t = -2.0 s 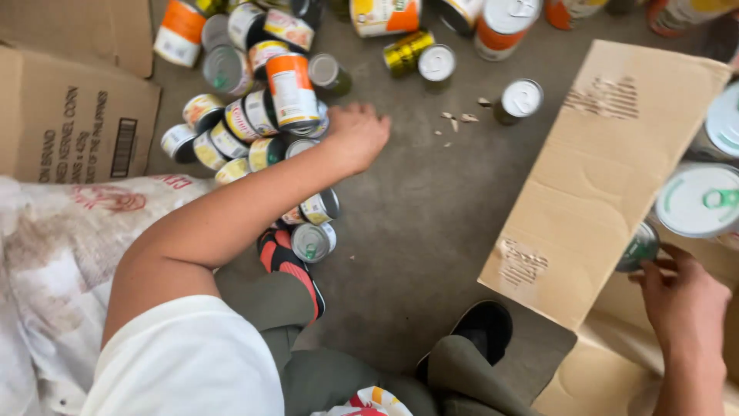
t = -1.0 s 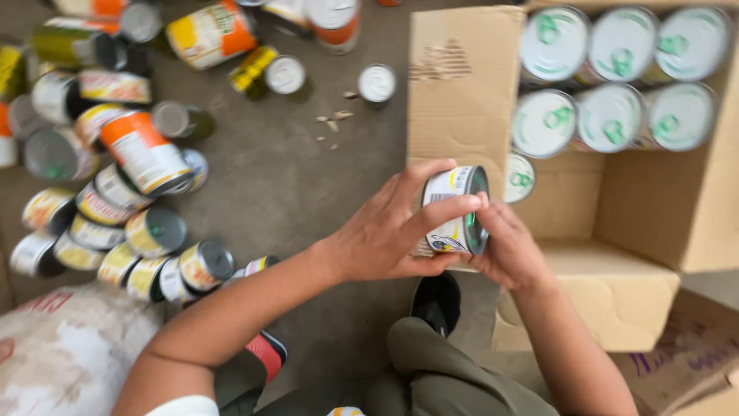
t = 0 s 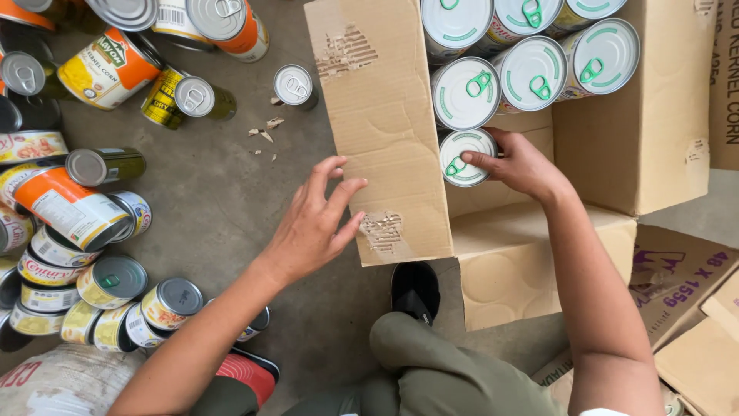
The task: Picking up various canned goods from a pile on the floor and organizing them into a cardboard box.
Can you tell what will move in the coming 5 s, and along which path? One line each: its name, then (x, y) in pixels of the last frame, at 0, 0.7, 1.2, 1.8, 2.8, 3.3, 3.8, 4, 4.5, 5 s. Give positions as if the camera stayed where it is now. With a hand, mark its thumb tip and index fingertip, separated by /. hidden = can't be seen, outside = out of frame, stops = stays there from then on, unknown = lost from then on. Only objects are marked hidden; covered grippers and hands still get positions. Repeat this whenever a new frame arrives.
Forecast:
short tuna can with green pull tab: (466, 157) (455, 151) (459, 155) (443, 163) hidden hidden hidden hidden hidden hidden
short tuna can with green pull tab: (255, 322) (255, 322) (252, 314) (313, 201) (471, 163) (479, 142) stops
short tuna can with green pull tab: (215, 336) (215, 336) (215, 336) (215, 336) (215, 336) (221, 330) (277, 293) (318, 245) (550, 167) (521, 121)
short tuna can with green pull tab: (173, 303) (173, 303) (173, 303) (173, 303) (173, 303) (173, 303) (173, 303) (173, 303) (173, 303) (188, 288)
left hand: (361, 216)/(360, 181) (351, 223)/(348, 197) (266, 326)/(264, 286) (320, 198)/(323, 156) (383, 237)/(378, 204) (250, 328)/(234, 276) (286, 289)/(285, 267) (300, 228)/(334, 225) (346, 229)/(345, 203) (234, 314)/(239, 265)
right hand: (462, 157)/(466, 146) (453, 145)/(464, 123) (457, 154)/(480, 140) (378, 218)/(368, 183) (474, 167)/(495, 134) (513, 150)/(513, 150) (484, 178)/(492, 166) (405, 237)/(404, 201) (539, 166)/(556, 127) (527, 118)/(532, 104)

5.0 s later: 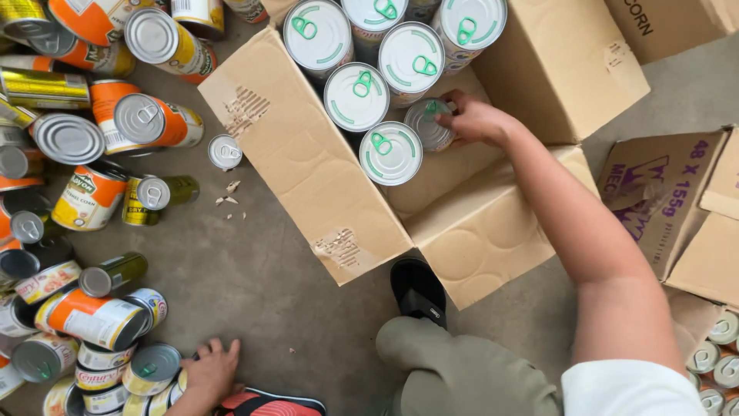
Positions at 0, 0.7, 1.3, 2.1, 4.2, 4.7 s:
short tuna can with green pull tab: (430, 124) (424, 128) (412, 131) (412, 131) hidden hidden
short tuna can with green pull tab: (187, 384) (268, 298) (239, 221) (445, 132) (421, 99) (421, 99)
short tuna can with green pull tab: (175, 415) (175, 415) (175, 415) (175, 415) (225, 341) (384, 185)
left hand: (241, 392)/(234, 343) (276, 297)/(277, 279) (209, 212)/(247, 195) (319, 245)/(294, 204) (213, 356)/(243, 335) (355, 267)/(308, 193)
right hand: (435, 119)/(439, 102) (437, 127)/(437, 108) (412, 138)/(422, 145) (463, 108)/(454, 93) (411, 179)/(402, 141) (412, 173)/(389, 131)

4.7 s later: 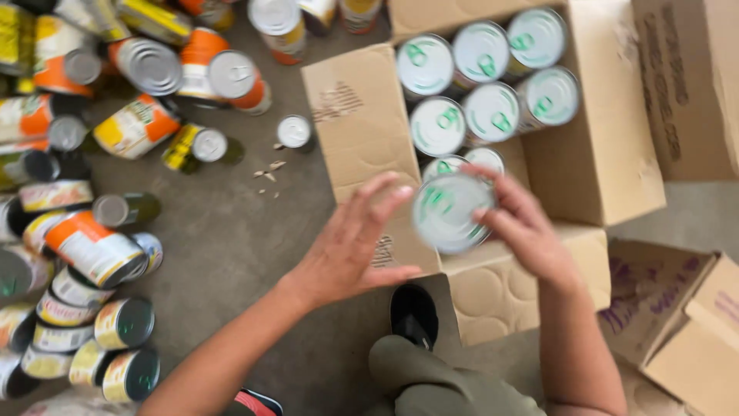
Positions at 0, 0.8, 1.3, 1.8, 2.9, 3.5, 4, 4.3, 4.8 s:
short tuna can with green pull tab: (453, 211) (496, 165) (488, 165) (488, 165) (488, 165) hidden hidden hidden hidden
short tuna can with green pull tab: (131, 376) (131, 376) (109, 388) (149, 384) (542, 163) (514, 167) (510, 156) stops
short yellow tuna can with green pull tab: (124, 324) (124, 324) (124, 324) (124, 324) (124, 324) (124, 324) (124, 324) (124, 324) (130, 301)
left hand: (411, 272)/(404, 192) (377, 239)/(376, 202) (110, 378)/(115, 363) (187, 371)/(180, 339) (325, 230)/(334, 244) (334, 246)/(335, 257) (345, 273)/(338, 265) (291, 324)/(281, 311) (136, 326)/(79, 327)
right hand: (481, 209)/(469, 169) (511, 166)/(506, 172) unknown

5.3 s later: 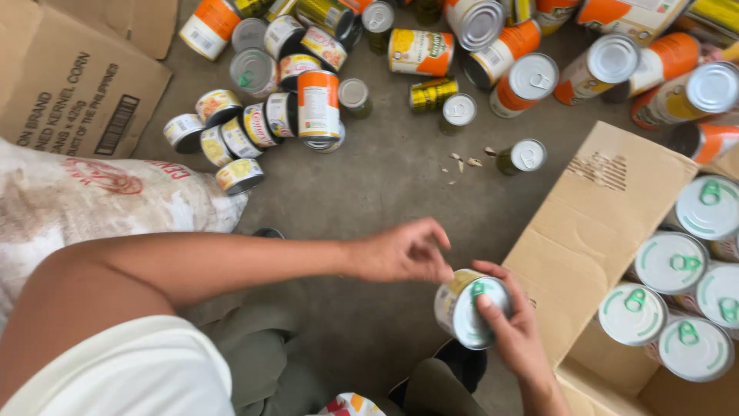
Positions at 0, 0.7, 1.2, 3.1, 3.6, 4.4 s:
short yellow tuna can with green pull tab: (472, 309) (678, 399) (651, 360) hidden outside outside
tall orange and white can: (318, 106) (337, 126) (421, 184) (452, 171) stops
short Century tuna can: (298, 68) (298, 68) (298, 68) (343, 116) (593, 338) outside
left hand: (436, 273)/(434, 237) (348, 164)/(345, 104) (439, 173)/(431, 181) (334, 125)/(342, 85) (601, 380)/(626, 325) (575, 331)/(596, 316)
right hand: (484, 298)/(488, 263) (703, 399)/(737, 403) (648, 343)/(659, 343) unknown

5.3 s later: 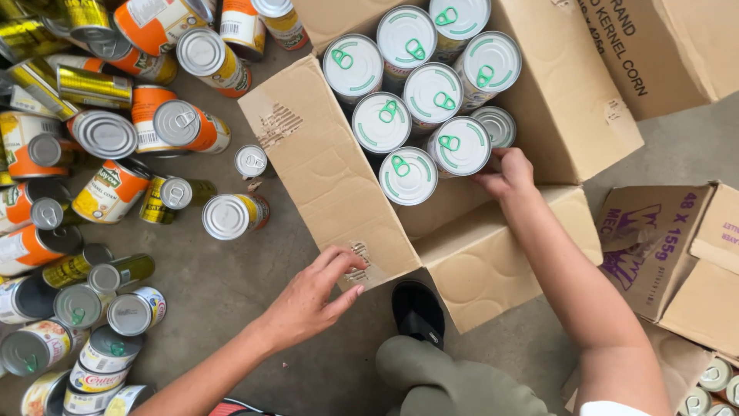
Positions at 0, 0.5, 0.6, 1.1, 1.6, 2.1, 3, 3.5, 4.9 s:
short blue and white tuna can: (135, 312) (135, 312) (135, 312) (135, 312) (135, 312) (135, 312) (131, 302) (224, 307) (422, 204)
open cardboard box: (441, 121) (441, 121) (441, 121) (448, 136) (466, 146) (427, 159) (390, 163) stops
left hand: (359, 290)/(362, 267) (381, 291)/(384, 268) (401, 290)/(410, 264) (438, 271)/(439, 263) (405, 270)/(405, 269) (332, 267)/(348, 262) (140, 348)/(83, 317) (207, 383)/(198, 310) (213, 334)/(203, 303)
right hand: (497, 145)/(493, 139) (491, 145)/(489, 135) (493, 143)/(488, 137) (542, 178)/(552, 136) (524, 235)/(564, 197) (430, 275)/(465, 234) (429, 278)/(448, 211) (327, 379)/(317, 307) (421, 235)/(437, 188)

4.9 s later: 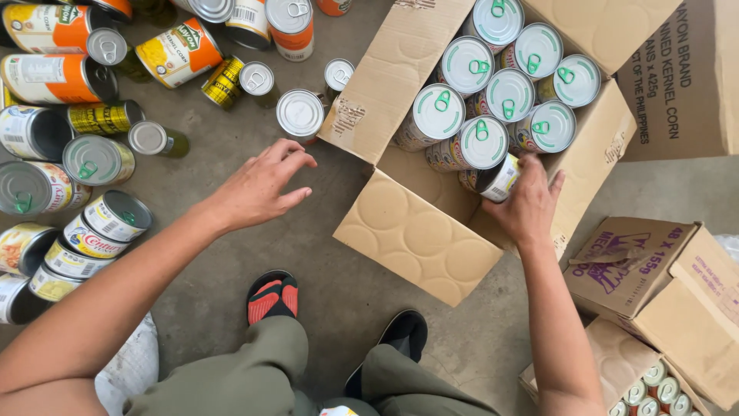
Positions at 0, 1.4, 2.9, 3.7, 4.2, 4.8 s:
short blue and white tuna can: (494, 177) (509, 175) (530, 160) hidden hidden hidden
short white tuna can with green pull tab: (117, 216) (54, 218) (532, 195) (530, 165) (532, 166) (509, 172)
left hand: (307, 193)/(309, 165) (104, 245)/(66, 194) (445, 360)/(496, 360) (441, 227)/(497, 209) (403, 208)/(444, 187) (115, 263)/(91, 209)
right hand: (487, 200)/(524, 158) (498, 198)/(521, 183) (511, 199)/(552, 170) (502, 191)/(553, 135) (504, 187)/(556, 139) (499, 182)/(513, 175)

